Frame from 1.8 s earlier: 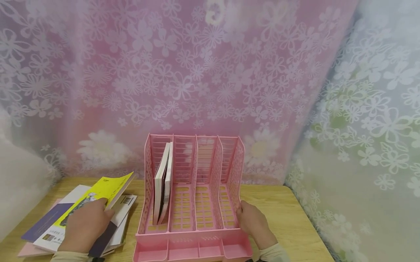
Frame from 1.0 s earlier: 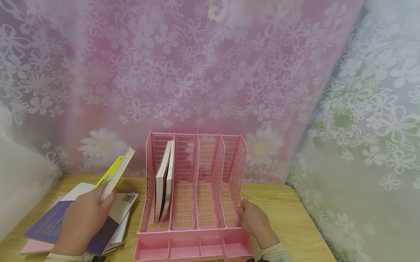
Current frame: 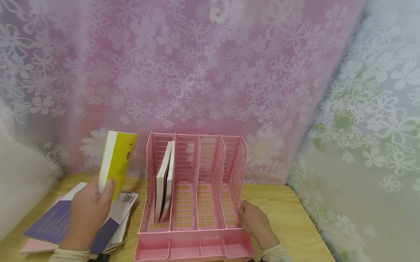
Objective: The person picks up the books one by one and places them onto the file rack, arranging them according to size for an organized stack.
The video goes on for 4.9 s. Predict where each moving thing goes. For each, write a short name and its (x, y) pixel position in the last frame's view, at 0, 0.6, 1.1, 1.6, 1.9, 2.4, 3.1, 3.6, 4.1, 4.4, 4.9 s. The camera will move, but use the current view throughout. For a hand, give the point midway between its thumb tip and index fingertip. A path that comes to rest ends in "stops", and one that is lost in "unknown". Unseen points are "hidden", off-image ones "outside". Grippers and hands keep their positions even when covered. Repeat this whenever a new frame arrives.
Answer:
yellow paperback book: (116, 167) (118, 175) (110, 178) (101, 180) (101, 177) (105, 180) stops
left hand: (116, 180) (114, 190) unknown

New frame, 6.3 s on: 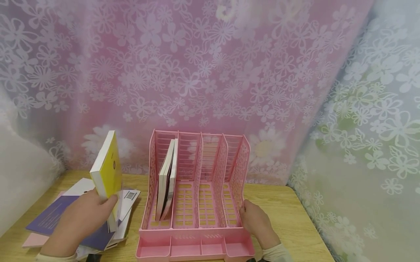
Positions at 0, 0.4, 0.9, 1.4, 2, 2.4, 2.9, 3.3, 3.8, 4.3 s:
yellow paperback book: (110, 178) (110, 177) (112, 176) (106, 166) (83, 156) (103, 159) (124, 164) (139, 168) (149, 174) (154, 180)
left hand: (120, 188) (120, 184) (119, 182) (114, 180) (96, 171) (114, 179) (134, 180) (149, 188) (155, 202) (158, 200)

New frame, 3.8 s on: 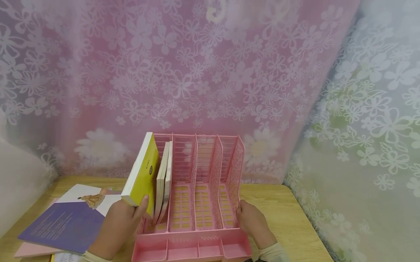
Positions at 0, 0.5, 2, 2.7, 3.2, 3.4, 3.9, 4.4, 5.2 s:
yellow paperback book: (144, 177) (149, 183) (152, 182) (154, 181) (152, 179) (149, 178) (156, 178) stops
left hand: (150, 206) (153, 203) (157, 202) (158, 202) (153, 196) (151, 195) (158, 193) (157, 188) (158, 188)

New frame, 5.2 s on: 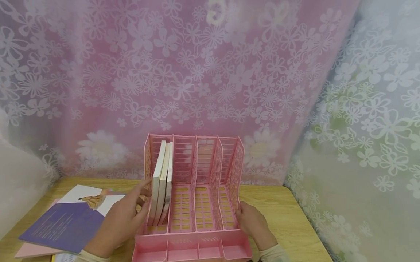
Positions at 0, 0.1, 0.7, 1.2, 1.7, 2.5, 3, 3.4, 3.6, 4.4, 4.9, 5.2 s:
left hand: (158, 189) (158, 190) (143, 196) (148, 206) (151, 209) (151, 209) (150, 209) (150, 210) (151, 210) (151, 209) (151, 210) (150, 206)

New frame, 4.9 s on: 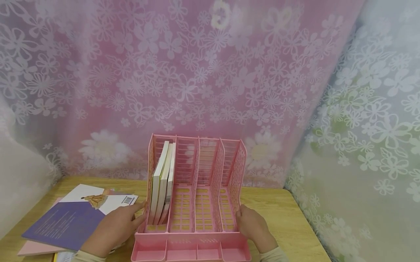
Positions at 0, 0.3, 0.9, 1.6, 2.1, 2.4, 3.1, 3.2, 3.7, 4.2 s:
purple and white book: (78, 221) (78, 221) (78, 221) (79, 220) (86, 216) (89, 214) (89, 221) (89, 221) (90, 220) (90, 208)
left hand: (153, 209) (152, 206) (130, 202) (126, 213) (122, 219) (124, 220) (131, 215) (129, 213) (129, 203) (124, 189)

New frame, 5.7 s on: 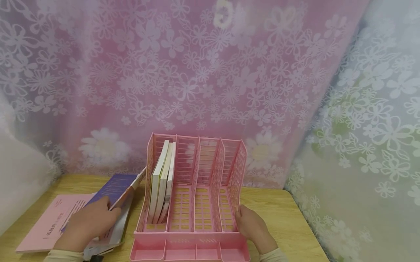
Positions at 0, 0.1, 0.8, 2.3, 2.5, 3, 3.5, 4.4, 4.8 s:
purple and white book: (107, 204) (106, 204) (102, 210) (100, 211) (99, 211) (99, 210) (98, 202) (108, 173) (110, 175)
left hand: (121, 212) (127, 211) (130, 220) (131, 209) (130, 208) (127, 202) (121, 194) (102, 186) (105, 190)

